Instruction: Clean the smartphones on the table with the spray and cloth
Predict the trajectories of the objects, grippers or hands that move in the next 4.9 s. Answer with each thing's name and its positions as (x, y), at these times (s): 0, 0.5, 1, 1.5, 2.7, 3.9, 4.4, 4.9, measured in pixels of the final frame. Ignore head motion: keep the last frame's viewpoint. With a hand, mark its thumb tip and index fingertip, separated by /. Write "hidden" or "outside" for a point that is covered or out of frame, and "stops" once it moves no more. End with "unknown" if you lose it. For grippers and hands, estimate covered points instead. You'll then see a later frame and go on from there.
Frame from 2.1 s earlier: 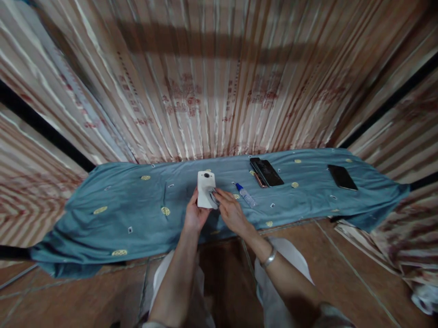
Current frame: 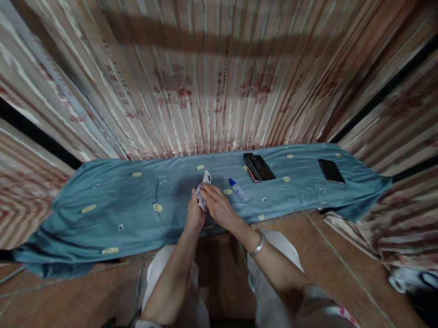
white smartphone: (205, 190) (210, 195) (208, 193) (206, 189) (212, 180) (204, 189) (214, 195) (216, 198)
small gray cleaning cloth: (199, 194) (211, 179) (217, 180) (215, 190) (219, 202) (206, 201) (212, 190) (213, 181)
left hand: (195, 188)/(203, 188) (210, 195)/(209, 187) (205, 194)/(207, 185) (199, 190)/(202, 182) (203, 188)/(199, 183) (200, 184)/(206, 188) (209, 188)/(217, 189) (212, 190)/(218, 192)
right hand: (207, 199)/(196, 190) (217, 182)/(208, 173) (219, 179)/(214, 175) (213, 184)/(211, 185) (217, 193)/(217, 197) (211, 204)/(202, 197) (218, 197)/(209, 185) (220, 187)/(211, 174)

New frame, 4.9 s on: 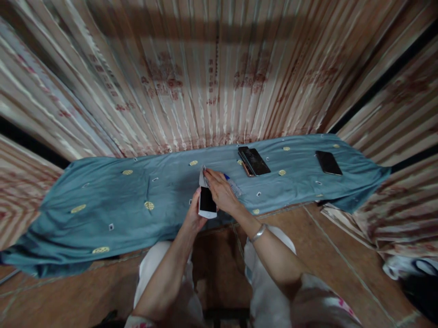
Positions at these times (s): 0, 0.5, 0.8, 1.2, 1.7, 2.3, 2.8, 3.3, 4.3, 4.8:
white smartphone: (207, 195) (201, 193) (208, 196) (204, 193) (204, 194) (202, 192) (201, 194) (199, 194) (195, 191) (198, 189)
small gray cleaning cloth: (203, 178) (196, 186) (204, 176) (206, 176) (206, 179) (205, 183) (203, 189) (203, 193) (209, 196) (205, 194)
left hand: (202, 187)/(209, 188) (195, 185)/(204, 184) (204, 188)/(210, 188) (198, 188)/(205, 190) (198, 187)/(204, 189) (196, 186)/(202, 184) (196, 188)/(200, 186) (194, 190)/(196, 184) (195, 189)/(185, 181) (199, 187)/(197, 185)
right hand: (211, 183)/(202, 171) (204, 195)/(192, 181) (210, 185)/(201, 170) (211, 182)/(204, 168) (208, 182)/(204, 171) (206, 184)/(201, 174) (202, 190)/(197, 183) (201, 195)/(195, 192) (214, 198)/(203, 199) (210, 197)/(197, 190)

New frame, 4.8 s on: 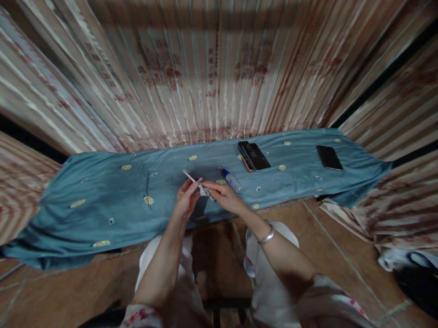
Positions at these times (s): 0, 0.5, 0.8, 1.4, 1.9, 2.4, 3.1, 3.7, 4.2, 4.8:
white smartphone: (197, 184) (207, 191) (205, 191) (202, 188) (208, 191) (202, 189) (196, 183) (211, 194) stops
small gray cleaning cloth: (204, 189) (199, 177) (201, 178) (196, 178) (202, 178) (203, 179) (205, 191) (201, 177) (204, 174) (211, 173)
left hand: (198, 182)/(196, 179) (205, 186)/(206, 181) (200, 185)/(202, 184) (197, 181)/(201, 182) (206, 185)/(207, 181) (198, 184)/(201, 182) (192, 179)/(196, 181) (207, 186)/(210, 184) stops
right hand: (209, 191)/(196, 184) (206, 184)/(195, 174) (206, 185)/(195, 174) (207, 189)/(193, 179) (209, 187)/(197, 176) (209, 186)/(196, 177) (212, 195)/(197, 190) (209, 184)/(196, 172) (208, 178)/(197, 168) (207, 173)/(206, 171)

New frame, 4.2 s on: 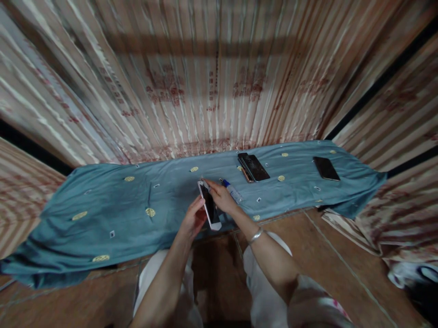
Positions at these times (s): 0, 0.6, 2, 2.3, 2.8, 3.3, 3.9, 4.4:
white smartphone: (209, 205) (211, 203) (214, 202) (201, 197) (202, 200) (199, 200) stops
small gray cleaning cloth: (206, 185) (213, 184) (216, 187) (211, 194) (213, 202) (215, 206) (212, 215) (211, 225)
left hand: (207, 199)/(209, 193) (208, 198)/(210, 195) (209, 199)/(221, 200) (194, 195)/(209, 192) (196, 197)/(203, 193) (193, 197)/(192, 187) (195, 197)/(171, 179) (195, 194)/(168, 180)
right hand: (210, 189)/(200, 180) (210, 184)/(208, 182) (211, 185)/(210, 182) (207, 194)/(204, 192) (210, 202)/(205, 198) (209, 206)/(207, 203) (207, 206)/(208, 208) (208, 213)/(206, 215)

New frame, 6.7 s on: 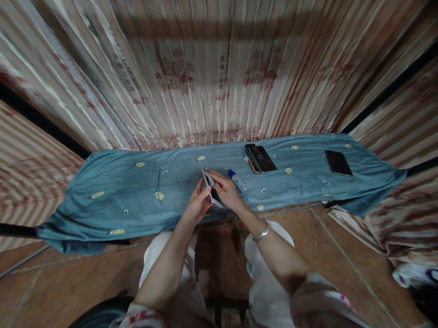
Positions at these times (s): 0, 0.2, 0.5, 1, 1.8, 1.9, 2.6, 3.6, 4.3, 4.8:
white smartphone: (212, 190) (216, 190) (205, 184) (194, 179) (201, 182) (206, 183) (224, 194) (221, 186) (218, 189) (221, 194)
small gray cleaning cloth: (208, 178) (211, 175) (205, 185) (207, 191) (212, 187) (213, 186) (224, 177) (232, 184) (238, 181) (234, 171)
left hand: (213, 187)/(210, 176) (215, 187)/(215, 178) (202, 180)/(207, 180) (195, 178)/(196, 176) (205, 184)/(203, 175) (210, 188)/(206, 174) (231, 203)/(216, 176) (226, 204)/(213, 174) (203, 183)/(226, 190) (213, 186)/(230, 192)
right hand: (213, 182)/(203, 172) (215, 181)/(204, 168) (212, 191)/(197, 179) (216, 195)/(202, 187) (218, 192)/(205, 187) (218, 191)/(206, 184) (223, 176)/(215, 169) (224, 173)/(224, 177) (230, 169)/(229, 171) (230, 169)/(226, 168)

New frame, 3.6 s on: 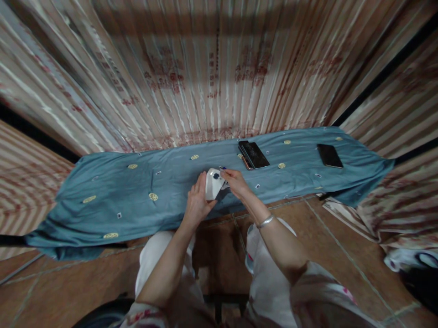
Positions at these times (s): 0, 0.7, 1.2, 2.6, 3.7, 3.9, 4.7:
white smartphone: (214, 184) (212, 188) (214, 192) (213, 189) (201, 183) (198, 182) (205, 182)
small gray cleaning cloth: (225, 182) (230, 178) (226, 169) (213, 171) (201, 192) (205, 193) (212, 184)
left hand: (219, 202)/(206, 173) (196, 183)/(220, 188) (206, 185)/(223, 190) (207, 184)/(216, 186) (196, 178)/(206, 182) (192, 178)/(203, 179) (201, 182)/(209, 180)
right hand: (216, 171)/(217, 175) (222, 167)/(222, 169) (222, 167)/(219, 166) (219, 181)/(209, 168) (209, 198)/(196, 193) (209, 196)/(198, 192) (215, 184)/(206, 179)

